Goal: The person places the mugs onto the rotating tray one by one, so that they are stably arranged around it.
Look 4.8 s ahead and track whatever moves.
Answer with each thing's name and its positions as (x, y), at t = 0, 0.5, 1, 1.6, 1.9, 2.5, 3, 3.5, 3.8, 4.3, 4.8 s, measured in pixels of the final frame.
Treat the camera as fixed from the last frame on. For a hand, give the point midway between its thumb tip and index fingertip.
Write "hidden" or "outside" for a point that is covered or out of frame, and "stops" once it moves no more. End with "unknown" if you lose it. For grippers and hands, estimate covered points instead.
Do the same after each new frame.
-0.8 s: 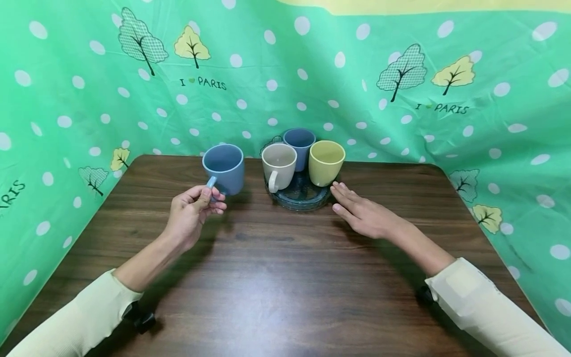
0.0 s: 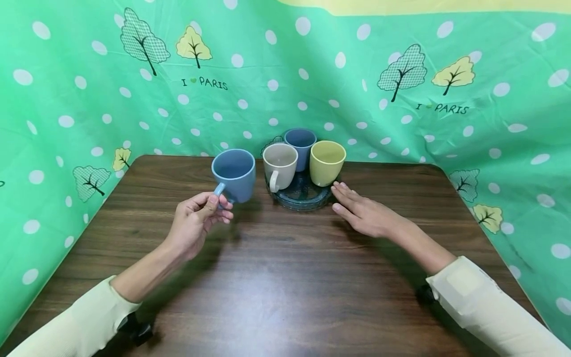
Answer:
light blue mug: (235, 176) (245, 180) (257, 181) (264, 185) (272, 186) (285, 186) (292, 185) (293, 181) (293, 181) (297, 178) (301, 177)
left hand: (230, 198) (241, 205) (251, 206) (256, 211) (263, 212) (276, 210) (284, 208) (287, 203) (288, 202) (293, 200) (295, 197)

